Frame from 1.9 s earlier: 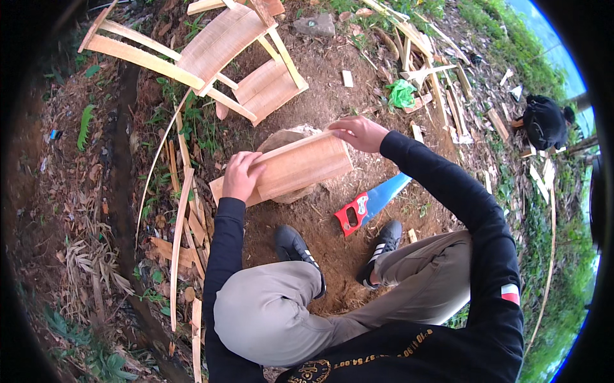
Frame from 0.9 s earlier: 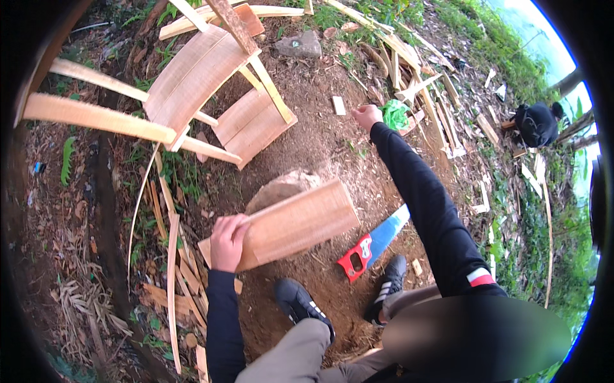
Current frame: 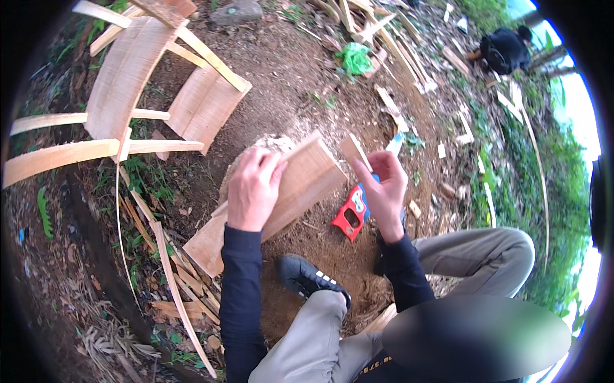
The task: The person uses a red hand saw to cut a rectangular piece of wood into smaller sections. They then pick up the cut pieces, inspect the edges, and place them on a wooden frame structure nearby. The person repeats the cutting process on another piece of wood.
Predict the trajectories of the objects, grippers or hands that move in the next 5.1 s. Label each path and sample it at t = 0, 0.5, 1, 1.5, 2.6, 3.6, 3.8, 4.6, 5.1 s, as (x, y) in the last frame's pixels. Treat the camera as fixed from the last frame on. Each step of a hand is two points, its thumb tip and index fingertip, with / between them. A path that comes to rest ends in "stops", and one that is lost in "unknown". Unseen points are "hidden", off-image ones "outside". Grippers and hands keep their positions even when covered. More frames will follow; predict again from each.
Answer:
medium thin wooden strip: (283, 160) (278, 158) (284, 159) (257, 172) (253, 192) (267, 173) (267, 175) (264, 177) (259, 169)
small wooden block: (355, 153) (316, 164) (313, 159) (319, 169) (321, 176) (298, 165) (292, 165) (296, 160) (296, 158)
left hand: (284, 164)/(276, 159) (277, 165)/(270, 154) (283, 170)/(279, 160) (288, 160)/(285, 147) (297, 155)/(292, 154) (302, 142)/(293, 131) (297, 142)/(294, 131) (291, 144)/(295, 124) (285, 145)/(300, 126)
right hand: (355, 162)/(367, 161) (329, 159)/(339, 158) (334, 154)/(344, 150) (352, 155)/(353, 152) (353, 158)/(358, 153) (329, 147)/(334, 129) (323, 145)/(324, 129) (333, 162)/(338, 143) (331, 182)/(334, 156)

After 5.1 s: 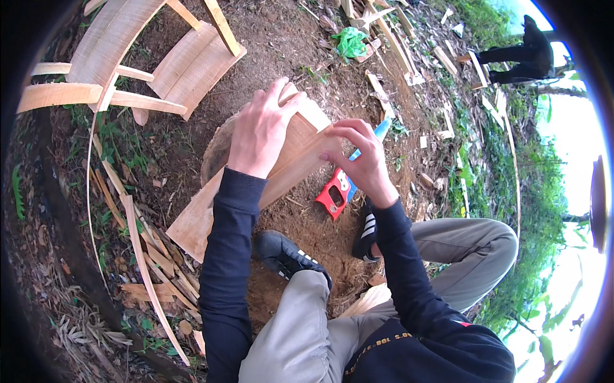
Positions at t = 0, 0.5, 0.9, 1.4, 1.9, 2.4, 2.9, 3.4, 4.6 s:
left hand: (282, 110)/(300, 93) (292, 109)/(305, 86) (290, 112)/(306, 91) (289, 113)/(302, 89) (283, 121)/(294, 99) (285, 127)/(295, 102) (286, 130)/(296, 104) (286, 128)/(296, 103) (295, 116)/(300, 101)
right hand: (324, 154)/(331, 127) (321, 130)/(328, 120) (328, 131)/(333, 120) (319, 124)/(325, 115) (308, 125)/(314, 110) (309, 121)/(314, 105) (310, 123)/(315, 105) (310, 123)/(314, 104) (316, 121)/(322, 108)

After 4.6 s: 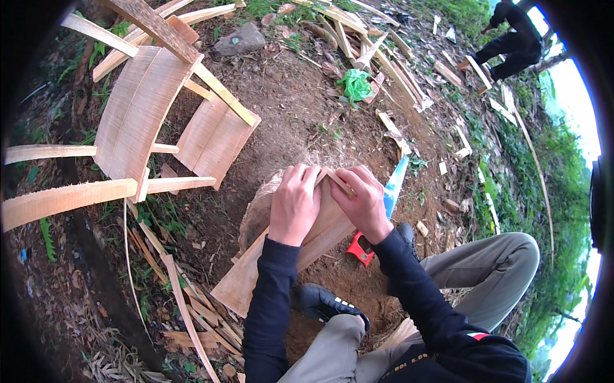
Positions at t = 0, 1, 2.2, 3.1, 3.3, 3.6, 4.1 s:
medium thin wooden strip: (280, 214) (281, 214) (291, 203) (292, 205) stops
left hand: (316, 184)/(319, 170) (321, 185)/(326, 163) (317, 184)/(338, 159) stops
right hand: (335, 186)/(339, 174) (335, 185)/(340, 172) (372, 204)/(381, 189) (363, 208)/(366, 203) (363, 194)/(366, 191) (362, 192)/(364, 187) (358, 194)/(358, 189)

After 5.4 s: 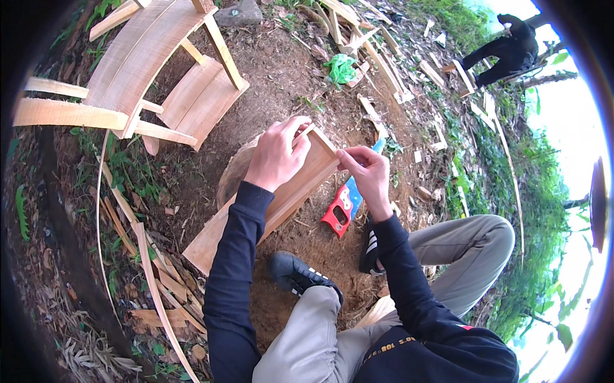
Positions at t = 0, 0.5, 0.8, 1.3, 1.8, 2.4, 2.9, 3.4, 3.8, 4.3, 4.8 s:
medium thin wooden strip: (269, 165) (263, 171) (258, 176) stops
small wooden block: (325, 142) (327, 142) (323, 144) (323, 144) (322, 148) (342, 93) (233, 127) stops
short wooden slat: (302, 196) (298, 202) (298, 199) (305, 227) (305, 227) (314, 219) (313, 265) (296, 264) (349, 236) (362, 279) (367, 258)
left hand: (303, 136)/(308, 120) (304, 134)/(306, 122) (254, 125)/(261, 116) (245, 267)/(257, 266) (313, 260)/(308, 263) (303, 243)/(296, 232) (318, 269)/(311, 254) (274, 276)/(287, 280) (308, 255)/(319, 272) (291, 255)/(305, 273) (276, 280)/(293, 295)
right hand: (340, 153)/(340, 153) (343, 152)/(344, 151) (343, 151)/(344, 149) (365, 170)/(353, 172) (318, 161)/(331, 141) (342, 118)/(352, 96) (339, 256)/(323, 233) (334, 244)/(328, 239) (377, 223)/(365, 206) (375, 270)/(358, 258) (385, 239)/(385, 224)

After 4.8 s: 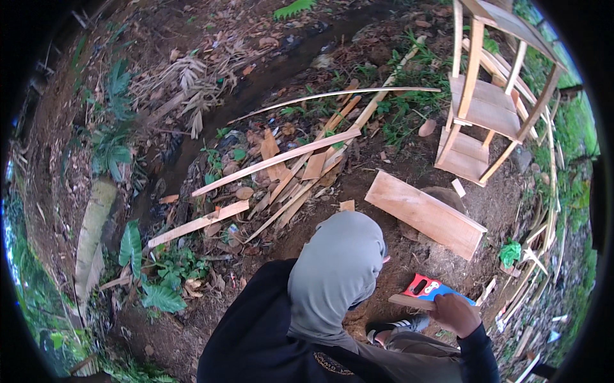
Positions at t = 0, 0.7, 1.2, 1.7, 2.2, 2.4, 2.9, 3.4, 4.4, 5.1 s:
wide rectangular wooden board: (425, 215) (425, 215) (425, 215) (425, 215) (425, 215) (425, 215) (423, 216) (419, 217) (415, 234) (426, 230)
short wooden slat: (417, 304) (328, 246) (328, 246) (328, 246) (308, 244) (300, 224) stops
long tapered wooden slat: (273, 160) (273, 160) (273, 160) (281, 164) (289, 166) (299, 158) (362, 182) (396, 197) (389, 193) (392, 200)
left hand: (359, 250)/(345, 267) (351, 230)/(342, 250) (292, 175)/(290, 180) (305, 162)/(300, 147) (308, 158)/(305, 151) (304, 154)/(301, 145) (354, 184)/(356, 170) (392, 203)/(401, 185) (386, 225)/(419, 188) (396, 222)/(415, 185)
right hand: (431, 313)/(441, 309) (430, 299)/(435, 297) (412, 299)/(420, 279) (355, 261)/(362, 247) (323, 259)/(322, 238) (331, 222)/(341, 202) (448, 215)/(453, 203) (438, 220)/(446, 203) (456, 273)/(470, 262) (440, 237)/(454, 223)

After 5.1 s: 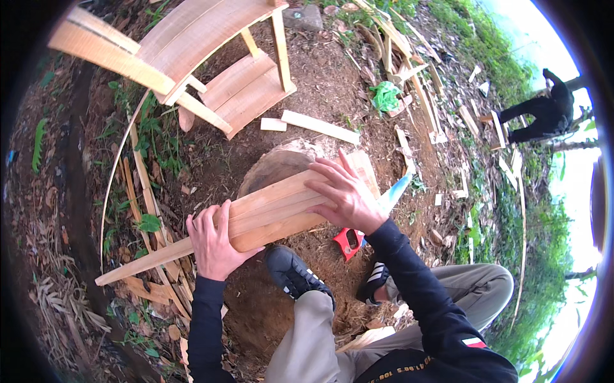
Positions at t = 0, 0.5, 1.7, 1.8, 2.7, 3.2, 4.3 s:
wide rectangular wooden board: (293, 209) (289, 207) (282, 209) (290, 206) (296, 205) (291, 210) (261, 201)
long tapered wooden slat: (235, 225) (237, 219) (240, 213) (240, 210) (218, 194) (201, 180) (219, 186)
left hand: (261, 248)/(228, 201) (257, 243)/(226, 199) (238, 208)/(222, 202) (235, 200)/(219, 207) (227, 206)/(205, 196) (216, 186)/(196, 180) (301, 226)/(273, 175)
right hand: (311, 210)/(307, 181) (314, 197)/(316, 169) (310, 198)/(312, 169) (312, 194)/(317, 166) (343, 180)/(353, 160) (354, 191)/(352, 191) (352, 187)/(355, 188)

